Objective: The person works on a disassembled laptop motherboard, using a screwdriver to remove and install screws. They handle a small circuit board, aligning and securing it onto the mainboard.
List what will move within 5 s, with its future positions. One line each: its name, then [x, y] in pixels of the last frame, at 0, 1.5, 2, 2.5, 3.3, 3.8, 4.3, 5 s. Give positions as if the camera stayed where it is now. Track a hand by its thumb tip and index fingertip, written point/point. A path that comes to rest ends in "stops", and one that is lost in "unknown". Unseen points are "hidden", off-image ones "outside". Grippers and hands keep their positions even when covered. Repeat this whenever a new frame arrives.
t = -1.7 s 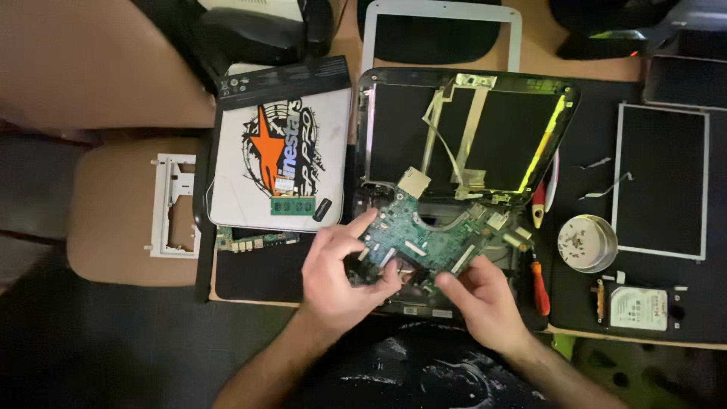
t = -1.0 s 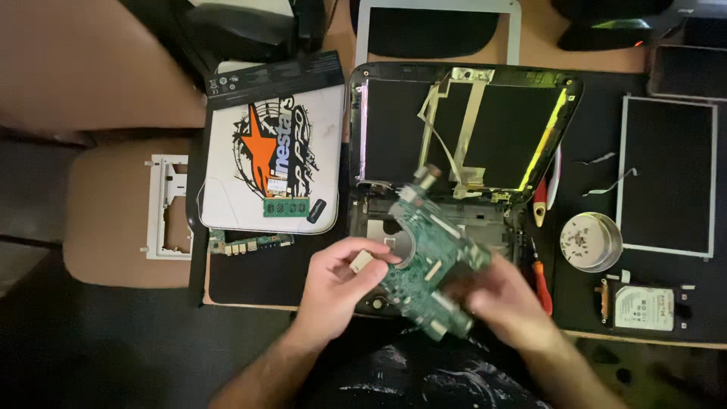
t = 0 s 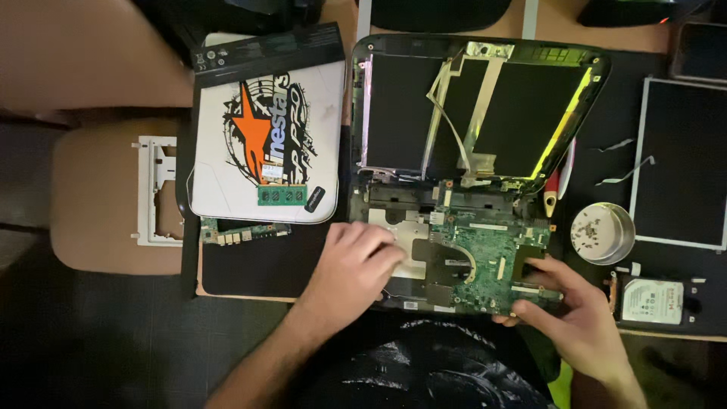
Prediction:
green laptop motherboard: [491, 259] [413, 253] [407, 252] [407, 251] [400, 250] [404, 247] [401, 243] [400, 240]
thin black cable with white connector: hidden hidden [504, 245] [504, 245] [504, 245] [504, 245] [452, 227] [457, 231]
left hand: [396, 263]/[402, 257] [362, 253]/[366, 245] [363, 252]/[366, 246] [358, 251]/[360, 248] [362, 253]/[365, 254] [427, 292]/[398, 288] stops
right hand: [518, 306]/[529, 261] [439, 285]/[450, 232] [423, 282]/[444, 233] [437, 279]/[451, 224] [442, 297]/[442, 234] [437, 297]/[438, 247] [455, 257]/[453, 218] [466, 232]/[470, 236]

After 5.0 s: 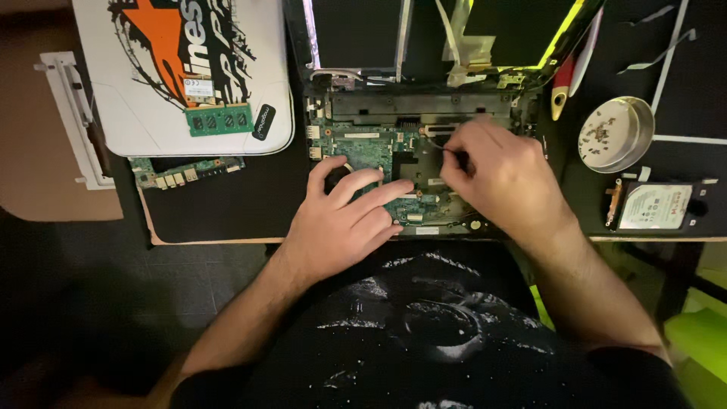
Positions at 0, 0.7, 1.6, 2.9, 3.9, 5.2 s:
red and orange screwdriver: [538, 189] [538, 189] [538, 189] [538, 189] [538, 189] [646, 212]
thin black cable with white connector: [443, 148] [474, 166] hidden hidden hidden [464, 167]
left hand: [407, 218]/[376, 223] [396, 209]/[387, 212] [347, 204]/[341, 210] [338, 202]/[345, 213] [307, 197]/[304, 174] [358, 234]/[330, 190]
right hand: [453, 147]/[457, 153] [456, 171]/[459, 155] [446, 197]/[451, 198] [439, 199]/[437, 191] [427, 199]/[424, 194] [588, 199]/[594, 199]

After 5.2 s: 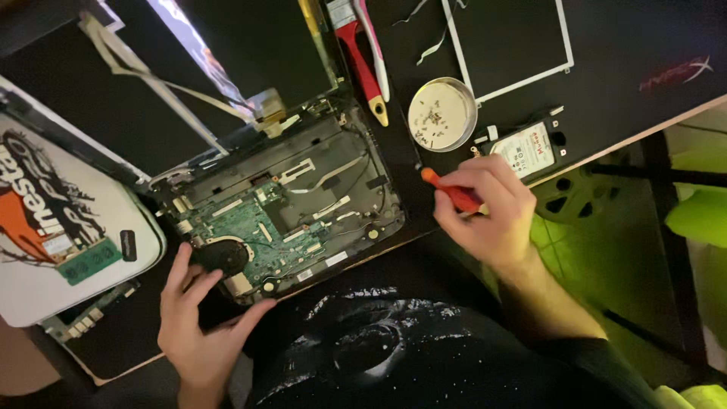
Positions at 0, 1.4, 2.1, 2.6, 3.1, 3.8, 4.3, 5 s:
red and orange screwdriver: [454, 193] [504, 107] [501, 103] [513, 107] [512, 105] [513, 101] [495, 108] [481, 117]
left hand: [270, 298]/[219, 274] [234, 279]/[205, 267] [232, 273]/[207, 264] [236, 275]/[207, 266] [336, 200]/[321, 188] [351, 184]/[337, 169] stops
right hand: [443, 183]/[444, 183] [472, 124]/[503, 111] [481, 118]/[499, 113] [497, 112]/[513, 104] [488, 110]/[507, 105] [479, 116]/[503, 110] [466, 136]/[487, 123] [449, 144]/[468, 129]

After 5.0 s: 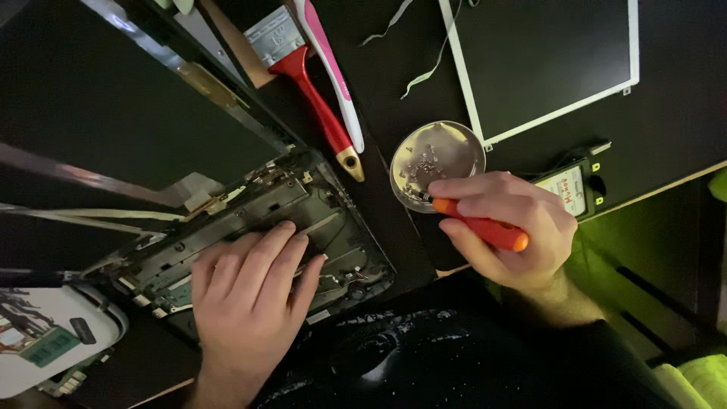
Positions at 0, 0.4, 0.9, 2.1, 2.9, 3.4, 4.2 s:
red and orange screwdriver: [479, 222] [498, 221] [516, 225] [511, 198] [526, 205] [532, 212] [538, 234]
left hand: [319, 251]/[302, 238] [351, 251]/[329, 238] [413, 198]/[406, 200] [389, 223]/[392, 250] [398, 214]/[394, 231] [416, 193]/[404, 199] [246, 257]/[228, 297]
right hand: [440, 219]/[465, 207] [469, 225]/[498, 206] [491, 231]/[527, 205] [482, 185]/[512, 180] [498, 187]/[526, 186] [504, 209]/[544, 192] [510, 227]/[550, 194]

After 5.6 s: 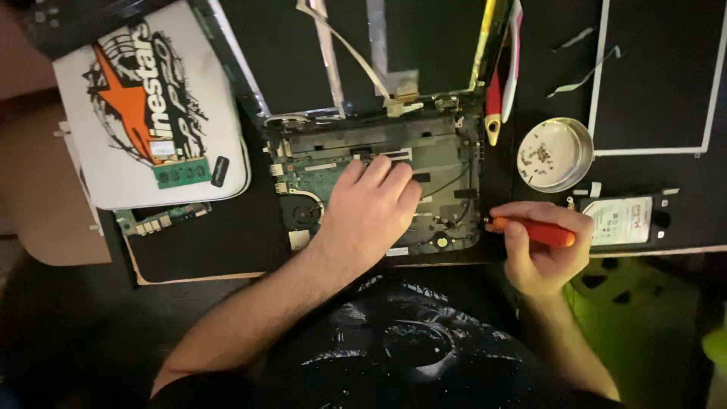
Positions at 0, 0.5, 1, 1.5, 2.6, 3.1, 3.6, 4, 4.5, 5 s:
red and orange screwdriver: [532, 231] [500, 236] [405, 273] [411, 277] [415, 281] [419, 257] [407, 249] [403, 250] [374, 248] [366, 246]
left hand: [390, 185]/[398, 199] [380, 264]/[390, 258] [352, 247]/[363, 243] [351, 247]/[363, 245] [358, 248]/[365, 243] [314, 256]/[313, 260] [360, 257]/[351, 250] [358, 255]/[350, 249] [351, 247]/[359, 241] [347, 249]/[357, 242]
right hand: [513, 221]/[541, 215] [476, 244]/[507, 221] [382, 277]/[413, 260] [385, 277]/[422, 267] [386, 277]/[425, 271] [401, 259]/[427, 238] [383, 246]/[407, 227] [379, 248]/[398, 230] [375, 260]/[378, 255] [361, 262]/[395, 259]

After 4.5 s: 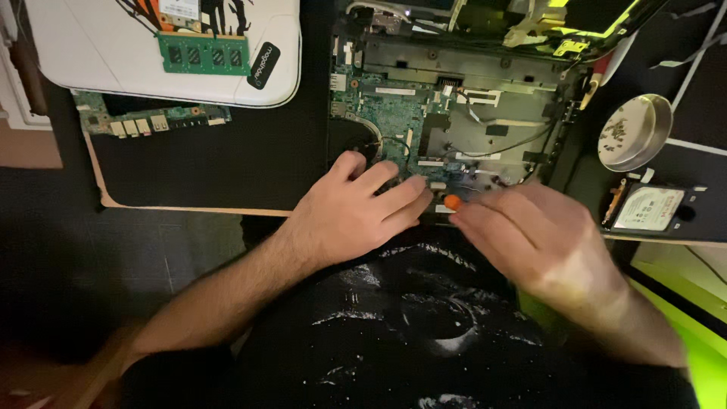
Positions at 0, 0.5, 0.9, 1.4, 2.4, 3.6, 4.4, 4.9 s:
red and orange screwdriver: [457, 203] [448, 199] [436, 197] [434, 196] hidden [438, 196] [438, 196] hidden
right hand: [452, 216]/[464, 212] [437, 217]/[485, 218] [471, 202]/[447, 199] [468, 204]/[440, 191] [466, 198]/[474, 207] [475, 208]/[456, 204] [483, 214]/[449, 199] [489, 206]/[451, 198]

